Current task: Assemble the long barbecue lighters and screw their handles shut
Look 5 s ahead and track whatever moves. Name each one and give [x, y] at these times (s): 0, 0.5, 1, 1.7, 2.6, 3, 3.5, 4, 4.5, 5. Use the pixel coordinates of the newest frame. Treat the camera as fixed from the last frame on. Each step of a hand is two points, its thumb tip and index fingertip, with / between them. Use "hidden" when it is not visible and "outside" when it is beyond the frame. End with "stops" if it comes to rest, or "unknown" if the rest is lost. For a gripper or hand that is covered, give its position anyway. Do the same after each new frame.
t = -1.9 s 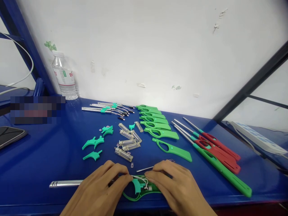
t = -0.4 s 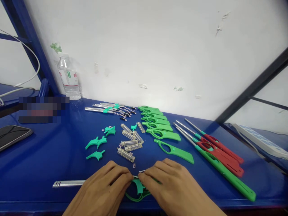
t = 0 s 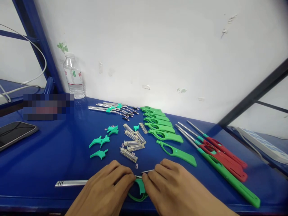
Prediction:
clear gas cartridge: [129, 155] [129, 155] [129, 155] [129, 155] [129, 155] [129, 155] [129, 155] [128, 153] [160, 143] [159, 142]
small metal lever clip: [136, 166] [136, 166] [136, 166] [136, 166] [136, 166] [136, 166] [136, 166] [136, 166] [136, 166] [138, 159]
left hand: [125, 180]/[136, 183] [125, 178]/[133, 187] [125, 178]/[139, 170] [124, 183]/[138, 177] [120, 182]/[138, 169] [121, 181]/[138, 173] [124, 175]/[136, 178] [119, 169]/[130, 174] [125, 159]/[133, 163] [131, 159]/[133, 167]
right hand: [148, 181]/[149, 188] [150, 179]/[147, 185] [145, 178]/[140, 182] [147, 178]/[141, 183] [147, 171]/[144, 177] [145, 170]/[142, 177] [140, 160]/[137, 168] [125, 157]/[130, 151] [158, 142]/[158, 146] [155, 144]/[152, 139]

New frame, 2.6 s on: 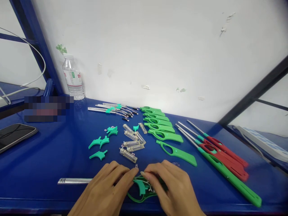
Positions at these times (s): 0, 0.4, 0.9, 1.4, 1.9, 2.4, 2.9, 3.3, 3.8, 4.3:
clear gas cartridge: [128, 155] [128, 155] [128, 155] [128, 154] [159, 143] [158, 142] [157, 144] [154, 150] stops
small metal lever clip: [136, 166] [136, 166] [136, 166] [136, 166] [136, 166] [138, 160] [140, 153] [142, 147] stops
left hand: [120, 183]/[138, 169] [121, 182]/[138, 173] [124, 176]/[136, 179] [118, 170]/[129, 175] [124, 159]/[132, 164] [131, 160]/[133, 167] [133, 160]/[134, 165] [139, 146]/[141, 150] [145, 147]/[140, 147] [144, 147]/[139, 146]
right hand: [147, 171]/[144, 177] [145, 171]/[142, 177] [139, 160]/[136, 169] [125, 157]/[130, 152] [157, 142]/[158, 146] [155, 144]/[152, 140] [153, 146]/[154, 148] [149, 153]/[150, 153] [147, 152]/[147, 152] [146, 153]/[147, 153]

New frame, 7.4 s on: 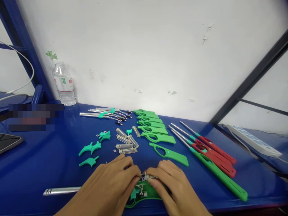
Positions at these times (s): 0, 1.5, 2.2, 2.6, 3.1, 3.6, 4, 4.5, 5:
small metal lever clip: [144, 177] [144, 177] [145, 177] [143, 175] [142, 172] [143, 173] [143, 173] [143, 171] hidden
left hand: [132, 174]/[137, 184] [128, 177]/[136, 186] [124, 185]/[135, 185] [123, 180]/[137, 180] [134, 167]/[138, 179] [135, 167]/[141, 180] [135, 166]/[141, 179] [132, 163]/[139, 174] [128, 169]/[140, 180]
right hand: [154, 179]/[143, 178] [153, 179]/[142, 177] [151, 183]/[142, 175] [150, 182]/[143, 172] [152, 176]/[144, 168] [154, 178]/[145, 167] [155, 180]/[146, 168] [152, 177]/[145, 170] [155, 179]/[149, 176]

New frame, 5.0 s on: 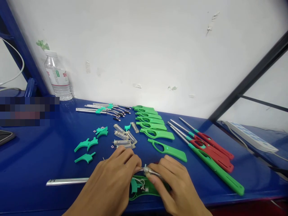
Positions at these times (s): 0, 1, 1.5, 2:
left hand: [126, 166]/[137, 176] [130, 162]/[140, 171] [129, 165]/[140, 173] [134, 165]/[143, 172]
right hand: [152, 175]/[146, 172] [154, 173]/[149, 171] [156, 174]/[150, 170] [155, 167]/[149, 170]

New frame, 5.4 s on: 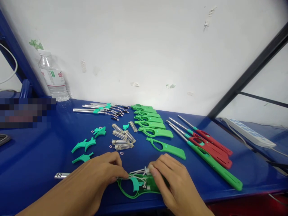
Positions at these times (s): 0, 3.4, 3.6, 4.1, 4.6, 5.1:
clear gas cartridge: [151, 172] [157, 174] [156, 175] [154, 176] [151, 176] [150, 176]
right hand: [151, 166]/[147, 175] [159, 168]/[152, 174] [157, 170]/[151, 175] [154, 171]/[149, 173] [151, 174]/[146, 173] [153, 172]/[145, 173]

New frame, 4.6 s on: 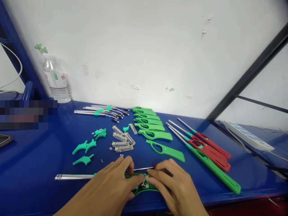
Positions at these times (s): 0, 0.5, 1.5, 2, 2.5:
open green lighter body with metal barrel: [135, 182] [135, 181] [132, 184] [125, 182] [126, 180]
green handle half shell: [166, 151] [166, 151] [151, 171] [142, 183] [144, 183]
left hand: [122, 186]/[143, 185] [122, 187]/[139, 186] [122, 173]/[138, 159] [106, 179]/[114, 186] [104, 176]/[116, 181]

